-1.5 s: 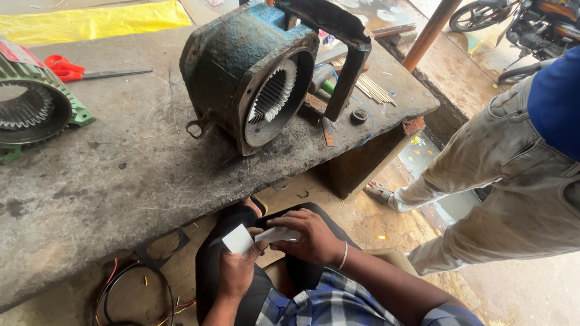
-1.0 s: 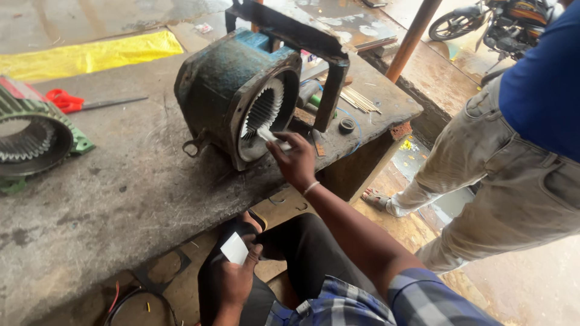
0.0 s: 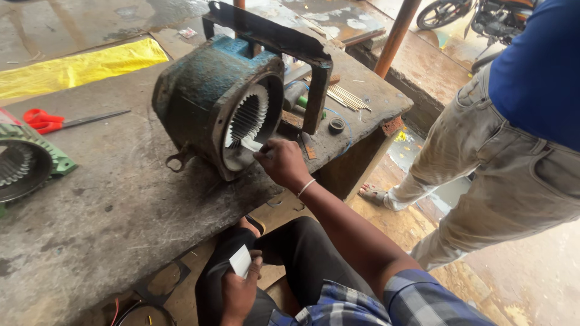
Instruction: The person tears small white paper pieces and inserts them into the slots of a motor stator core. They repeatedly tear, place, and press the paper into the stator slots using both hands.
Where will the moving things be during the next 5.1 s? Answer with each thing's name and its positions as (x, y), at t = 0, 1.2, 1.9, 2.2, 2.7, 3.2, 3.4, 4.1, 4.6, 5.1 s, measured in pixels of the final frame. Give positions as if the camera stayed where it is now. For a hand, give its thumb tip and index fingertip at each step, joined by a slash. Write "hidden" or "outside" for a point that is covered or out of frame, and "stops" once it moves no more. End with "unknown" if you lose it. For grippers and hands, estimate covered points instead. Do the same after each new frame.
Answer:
stack of white paper pieces: (241, 262) (214, 278) (220, 274) (230, 275) (241, 262) (252, 263) (237, 261) (230, 265) (216, 266) (228, 261)
white paper piece: (253, 146) (235, 160) (235, 152) (238, 148) hidden hidden hidden hidden hidden hidden
white paper piece: hidden hidden hidden hidden hidden (270, 253) (268, 249) (262, 257) (262, 199) (244, 148)
left hand: (260, 259)/(261, 258) (234, 262)/(235, 262) (237, 263)/(239, 263) (238, 262)/(241, 254) (255, 262)/(252, 256) (275, 261)/(269, 262) (263, 259)/(258, 257) (256, 266)/(253, 255) (234, 259)/(235, 249) (244, 255)/(251, 257)
right hand: (256, 155)/(263, 152) (240, 177)/(238, 157) (245, 184)/(240, 154) (248, 180)/(242, 160) (315, 205)/(278, 207) (274, 247)/(268, 245) (275, 255)/(277, 252) (265, 271)/(263, 250) (265, 207)/(270, 194) (247, 152)/(251, 151)

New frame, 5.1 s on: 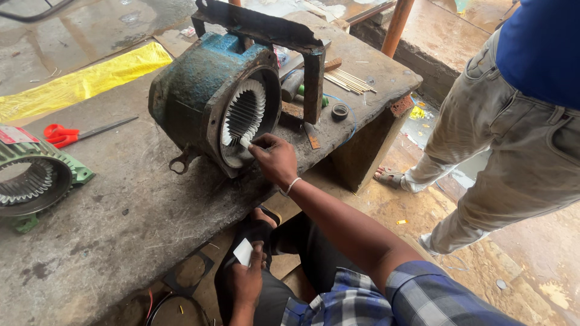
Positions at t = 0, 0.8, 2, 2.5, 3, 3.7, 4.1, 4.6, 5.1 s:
stack of white paper pieces: (244, 253) (247, 254) (237, 271) (241, 268) (246, 265) (248, 269) (250, 258) stops
white paper piece: (247, 143) (245, 141) (238, 151) (240, 151) (240, 148) (243, 144) hidden hidden hidden
left hand: (259, 246)/(266, 247) (263, 247)/(268, 248) (255, 260)/(255, 262) (259, 260)/(259, 260) (264, 257)/(265, 259) (256, 257)/(256, 247) (259, 252)/(260, 246) (269, 248)/(264, 242) (268, 252)/(268, 247)
right hand: (251, 147)/(255, 145) (242, 143)/(250, 140) (237, 158)/(248, 161) (248, 157)/(251, 142) (244, 151)/(248, 136) (247, 170)/(245, 147) (261, 181)/(248, 164) (281, 246)/(272, 237) (280, 266)/(268, 240)

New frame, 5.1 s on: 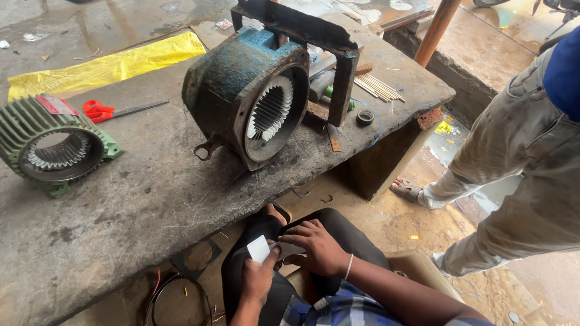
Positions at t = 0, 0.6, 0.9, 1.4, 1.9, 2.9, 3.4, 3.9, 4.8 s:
stack of white paper pieces: (259, 249) (248, 246) (256, 245) (254, 250) (245, 259) (249, 263) (253, 261) (258, 265) (256, 254)
white paper piece: (286, 248) (270, 143) (266, 140) (267, 143) (259, 143) (260, 146) (261, 145) (261, 143) hidden
left hand: (277, 248)/(278, 244) (264, 241)/(270, 242) (271, 243)/(275, 242) (269, 248)/(273, 248) (263, 251)/(265, 251) (266, 255)/(269, 255) (269, 256)/(273, 256) (270, 254)/(272, 249) (273, 252)/(271, 248)
right hand: (287, 265)/(279, 237) (272, 149)/(279, 145) (269, 143)/(274, 144) (263, 148)/(275, 139) (257, 147)/(267, 152) (260, 178)/(267, 151) (255, 182)/(267, 148) (257, 178)/(266, 148) (287, 254)/(281, 238)

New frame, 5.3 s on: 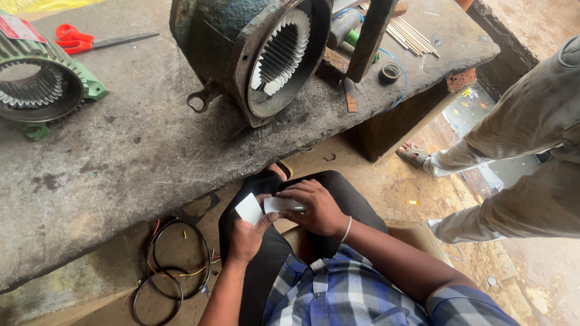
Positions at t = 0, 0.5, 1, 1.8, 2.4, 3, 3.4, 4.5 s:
stack of white paper pieces: (249, 209) (242, 211) (235, 210) (243, 208) (244, 209) (246, 214) (252, 222) (251, 229)
white paper piece: (282, 206) (273, 209) (273, 175) (268, 94) (265, 96) (265, 99) (260, 101) (261, 101)
left hand: (273, 215)/(270, 201) (264, 213)/(265, 207) (250, 205)/(258, 198) (256, 200)/(263, 201) (259, 201)/(264, 203) (261, 202)/(265, 204) (268, 208)/(270, 209) (268, 216)/(270, 215)
right hand: (281, 218)/(279, 195) (285, 228)/(268, 214) (288, 203)/(272, 184) (271, 114)/(270, 97) (269, 102)/(263, 88) (270, 108)/(277, 112) (260, 109)/(269, 114) (273, 147)/(270, 116)

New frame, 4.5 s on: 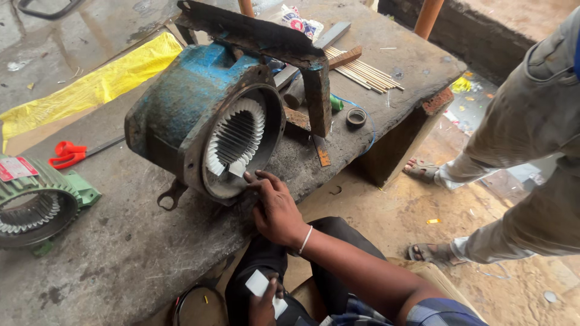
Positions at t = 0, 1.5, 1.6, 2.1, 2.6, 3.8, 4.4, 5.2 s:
stack of white paper pieces: (262, 288) (263, 267) (259, 270) (258, 271) (252, 275) (255, 266) (263, 280) (255, 288)
white paper piece: hidden (298, 253) (300, 267) (289, 263) (284, 270) (238, 160) (236, 173) (227, 181)
left hand: (276, 271)/(279, 268) (287, 267)/(285, 260) (283, 269)/(280, 258) (278, 267)/(278, 260) (276, 276)/(273, 264) (269, 260)/(272, 255) (275, 270)/(280, 267) (270, 269)/(272, 264)
right hand: (259, 208)/(248, 181) (296, 251)/(298, 247) (300, 263)/(300, 255) (291, 278)/(282, 249) (285, 286)/(280, 263) (237, 159)/(246, 161) (242, 180)/(256, 185) (240, 204)/(244, 186)

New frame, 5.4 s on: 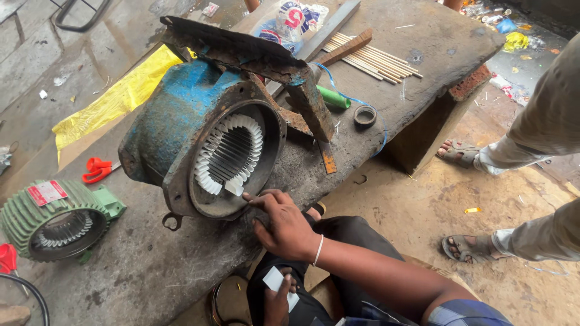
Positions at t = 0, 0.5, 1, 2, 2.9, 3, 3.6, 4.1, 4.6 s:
white paper piece: hidden hidden hidden (310, 270) (295, 274) (295, 275) (244, 187) (240, 184) (234, 186)
left hand: (291, 267)/(293, 262) (291, 267)/(294, 262) (289, 268)/(290, 259) (292, 272)/(289, 262) (288, 279)/(286, 266) (287, 276)/(286, 264) (285, 267)/(290, 263) (288, 268)/(294, 264) (282, 269)/(288, 261)
right hand: (256, 224)/(252, 199) (256, 220)/(247, 196) (251, 220)/(242, 190) (306, 268)/(307, 257) (296, 294)/(288, 267) (295, 289)/(290, 267) (240, 181)/(246, 184) (232, 177)/(244, 179) (234, 188)/(249, 198)

